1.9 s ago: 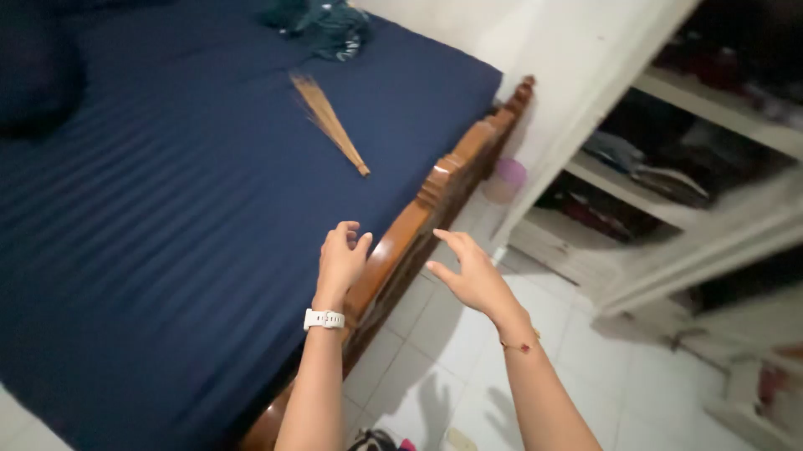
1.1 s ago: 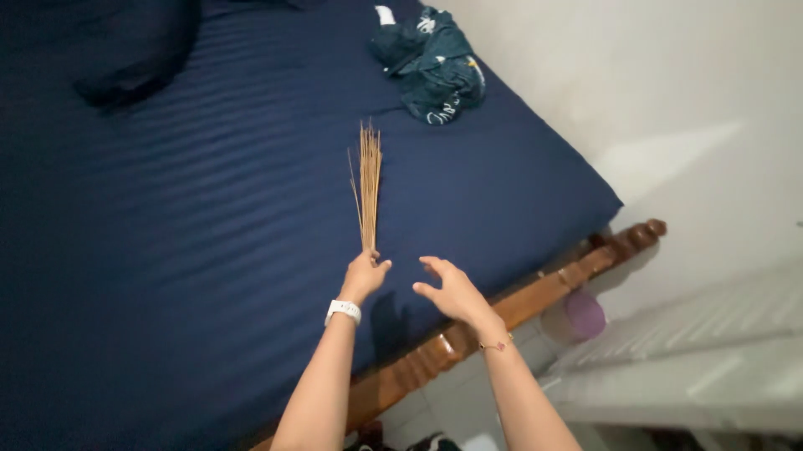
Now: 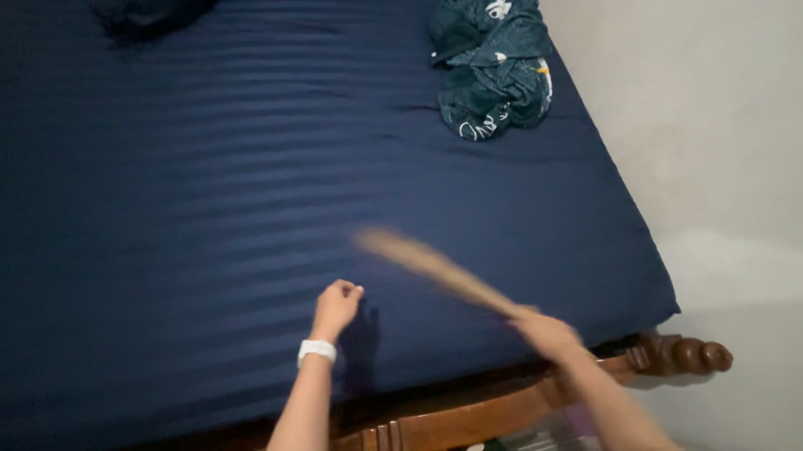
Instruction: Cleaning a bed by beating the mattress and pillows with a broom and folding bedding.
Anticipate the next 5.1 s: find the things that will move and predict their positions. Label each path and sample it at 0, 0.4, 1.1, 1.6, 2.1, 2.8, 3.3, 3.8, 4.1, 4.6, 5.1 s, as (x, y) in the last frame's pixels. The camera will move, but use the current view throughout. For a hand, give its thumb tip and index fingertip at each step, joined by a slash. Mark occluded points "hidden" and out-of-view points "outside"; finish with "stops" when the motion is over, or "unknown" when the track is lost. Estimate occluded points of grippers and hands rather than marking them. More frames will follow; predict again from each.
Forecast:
stick broom: (449, 278) (437, 289) (588, 283) (585, 293) (469, 258) (544, 250) (516, 171) (495, 127) (456, 86) (432, 116) (414, 203)
dark teal patterned blanket: (493, 66) (493, 66) (493, 66) (493, 66) (493, 66) (493, 66) (493, 66) (491, 101) (509, 84) (373, 235) (71, 331)
left hand: (360, 286)/(352, 288) (360, 229)/(341, 221) (375, 210)/(359, 199) (393, 203)/(378, 188) (384, 193)/(370, 179) (321, 173)/(311, 162) (370, 187)/(360, 177) (359, 209)/(342, 198) (399, 219)/(360, 184) (308, 234)/(291, 218) outside
right hand: (513, 323)/(518, 312) (501, 303)/(507, 296) (532, 294)/(536, 299) (562, 334)/(566, 347) (518, 347)/(528, 347) (530, 294)/(531, 304) (477, 220)/(482, 229) (480, 174)/(493, 172) (442, 167)/(440, 176) (420, 228)/(418, 222) (399, 267)/(408, 275)

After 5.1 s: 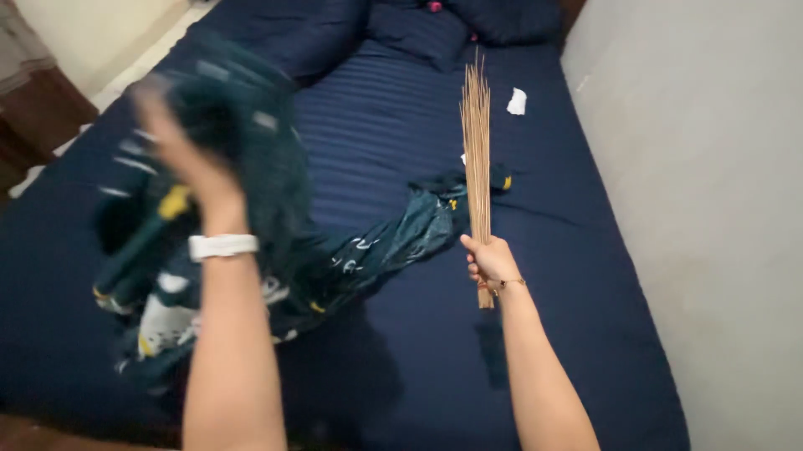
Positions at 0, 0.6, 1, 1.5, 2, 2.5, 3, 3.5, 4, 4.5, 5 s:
stick broom: (478, 185) (462, 264) (415, 235) (426, 218) (362, 211) (369, 249) (462, 192) (513, 143) (537, 136) (505, 145) (512, 131)
dark teal patterned blanket: (232, 251) (276, 303) (267, 290) (268, 227) stops
crumpled white tissue: (463, 159) (463, 159) (463, 159) (409, 161) (283, 139) (255, 217) (327, 208) (397, 158) (399, 145) (391, 154) (398, 152)
crumpled white tissue: (517, 101) (517, 101) (517, 101) (517, 101) (517, 101) (517, 101) (517, 101) (517, 101) (514, 84) (428, 75) (470, 57)
left hand: (169, 124)/(146, 94) (328, 245)/(312, 224) (313, 218)/(290, 203) (338, 264)/(315, 248) (310, 236)/(287, 230) (274, 227)/(261, 219) (309, 205)/(322, 207) (395, 158)/(386, 160) (389, 157)/(385, 140) (380, 156)/(378, 156) (391, 151)/(385, 149)
right hand: (463, 238)/(470, 247) (468, 296)/(467, 287) (462, 284)/(456, 270) (429, 250)/(425, 245) (393, 247)/(384, 230) (444, 275)/(429, 262) (485, 252)/(483, 238) (513, 181)/(518, 179) (536, 157)/(541, 153) (557, 174)/(550, 158) (544, 170)/(546, 158)

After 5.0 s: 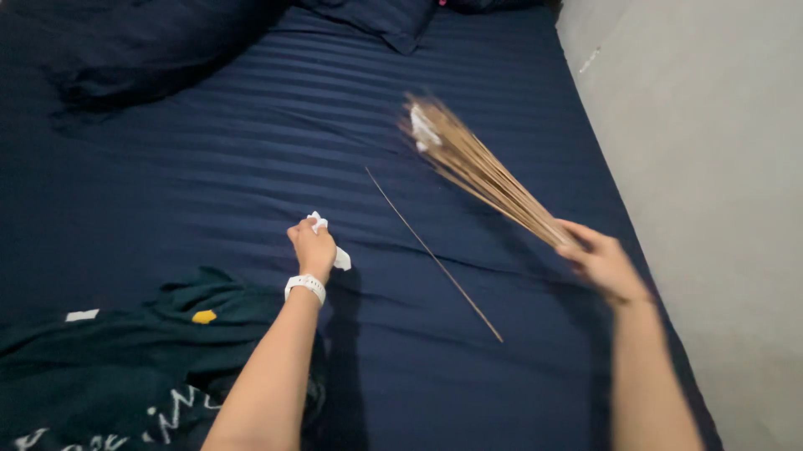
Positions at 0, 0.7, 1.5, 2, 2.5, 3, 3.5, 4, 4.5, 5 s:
stick broom: (498, 185) (423, 259) (446, 204) (442, 245) (592, 290) (458, 273) (392, 251) (410, 252) (422, 276) (417, 284)
crumpled white tissue: (330, 241) (347, 277) (367, 282) (396, 320) (352, 326) (471, 342) (444, 296) (459, 322) (459, 333) (448, 338)
crumpled white tissue: (423, 127) (588, 66) (588, 66) (588, 66) (588, 66) hidden hidden hidden hidden hidden
single thin broom stick: (435, 257) (387, 283) hidden hidden hidden hidden hidden hidden (454, 270) (524, 247)
left hand: (323, 224)/(315, 218) (340, 258)/(334, 253) (352, 265)/(361, 259) (381, 300)/(389, 294) (338, 298)/(343, 297) (467, 287)/(467, 302) (423, 258)/(426, 270) (436, 278)/(442, 292) (442, 268)/(443, 299) (425, 278)/(436, 299)
right hand: (556, 250)/(554, 225) (473, 346)/(492, 321) (455, 314)/(464, 320) (438, 321)/(443, 318) (548, 319)/(551, 335) (489, 363)/(484, 401) (480, 419)/(459, 412) (454, 396)/(437, 400) (452, 400)/(452, 403) (460, 349)/(459, 354)

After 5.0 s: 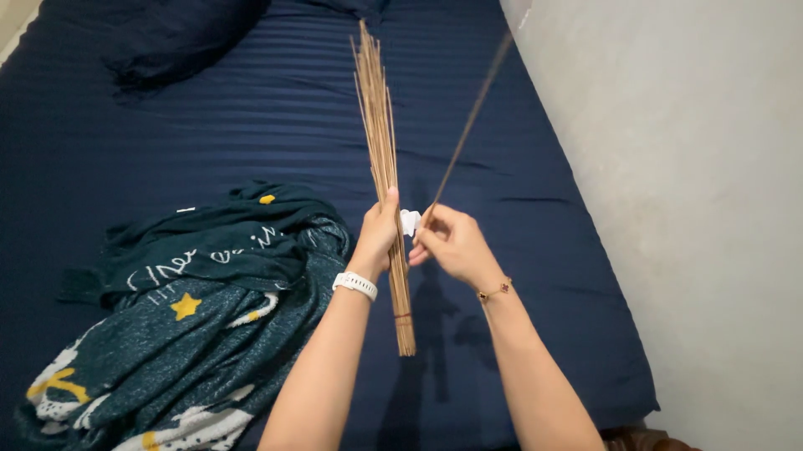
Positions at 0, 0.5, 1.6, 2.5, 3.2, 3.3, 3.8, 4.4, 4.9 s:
stick broom: (386, 194) (375, 190) (344, 175) (453, 204) (582, 234) (551, 201) (498, 181) (467, 188) (379, 238)
crumpled white tissue: (409, 223) (401, 221) (387, 211) hidden hidden hidden hidden hidden hidden
single thin broom stick: (462, 140) (470, 173) (348, 132) hidden hidden hidden hidden hidden hidden
left hand: (392, 188)/(405, 207) (383, 187)/(393, 203) (361, 183)/(373, 193) (323, 247)/(303, 241) (320, 260)/(309, 249) (322, 264)/(310, 251) (326, 263)/(316, 251) stops
right hand: (417, 226)/(417, 230) (423, 219)/(423, 224) (385, 268)/(402, 255) (482, 267)/(487, 274) (523, 251)/(525, 262) (538, 226)/(540, 241) (445, 221)/(449, 220) (493, 240)/(494, 245) (461, 283)/(448, 258)

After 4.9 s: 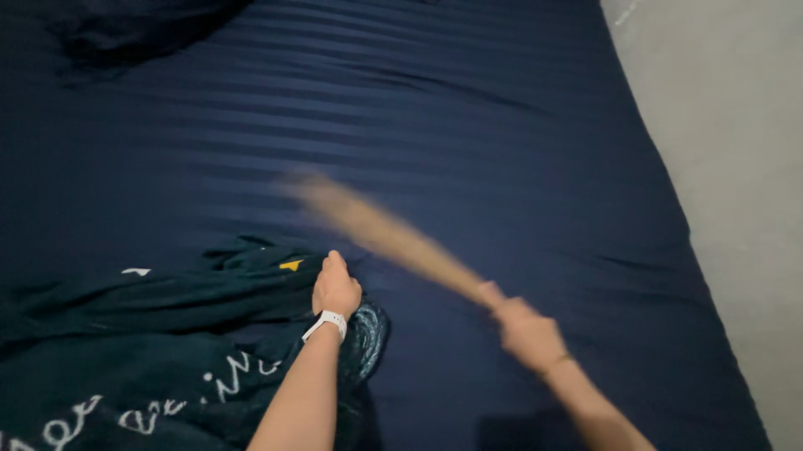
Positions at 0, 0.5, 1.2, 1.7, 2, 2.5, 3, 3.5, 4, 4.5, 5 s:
stick broom: (412, 252) (398, 240) (260, 189) (577, 158) (271, 149) (661, 247) (676, 352) (533, 366) outside outside outside
crumpled white tissue: hidden hidden hidden hidden hidden hidden hidden (397, 432) outside outside outside
left hand: (351, 279)/(341, 265) (349, 279)/(338, 266) (349, 286)/(340, 270) (340, 282)/(333, 269) (342, 280)/(333, 268) (331, 284)/(323, 272) (336, 298)/(332, 287) (448, 390)/(435, 373) outside outside outside
right hand: (505, 318)/(491, 285) (503, 302)/(495, 284) (377, 234)/(363, 202) (448, 151)/(453, 154) (347, 193)/(332, 167) (644, 277)/(654, 272) (640, 388)/(660, 389) outside outside outside outside

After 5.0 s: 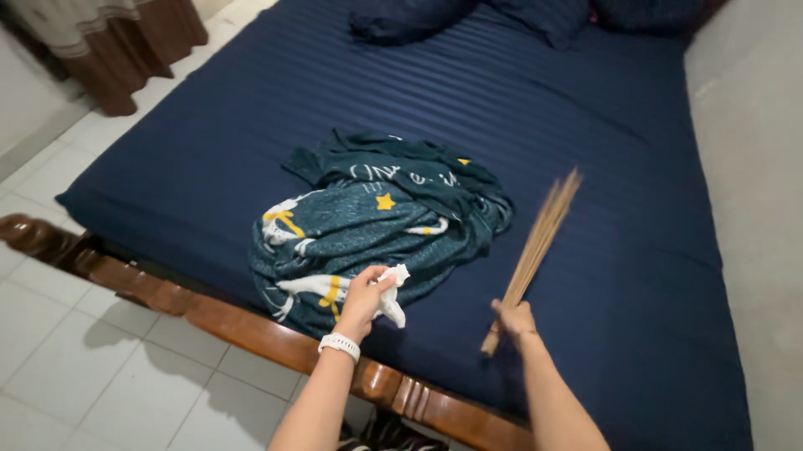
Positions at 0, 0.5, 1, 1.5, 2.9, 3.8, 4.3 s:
stick broom: (529, 263) (573, 300) hidden hidden hidden hidden hidden
dark teal patterned blanket: (376, 223) (376, 223) (376, 223) (376, 223) outside outside outside
crumpled white tissue: (393, 294) (392, 311) (252, 361) hidden hidden hidden hidden
left hand: (393, 277)/(393, 271) (382, 296)/(384, 293) (222, 367)/(218, 363) (216, 327)/(197, 334) outside outside outside
right hand: (493, 301)/(507, 305) (396, 315)/(384, 292) (296, 335)/(291, 327) (292, 289)/(296, 275) (60, 227)/(46, 236) outside outside

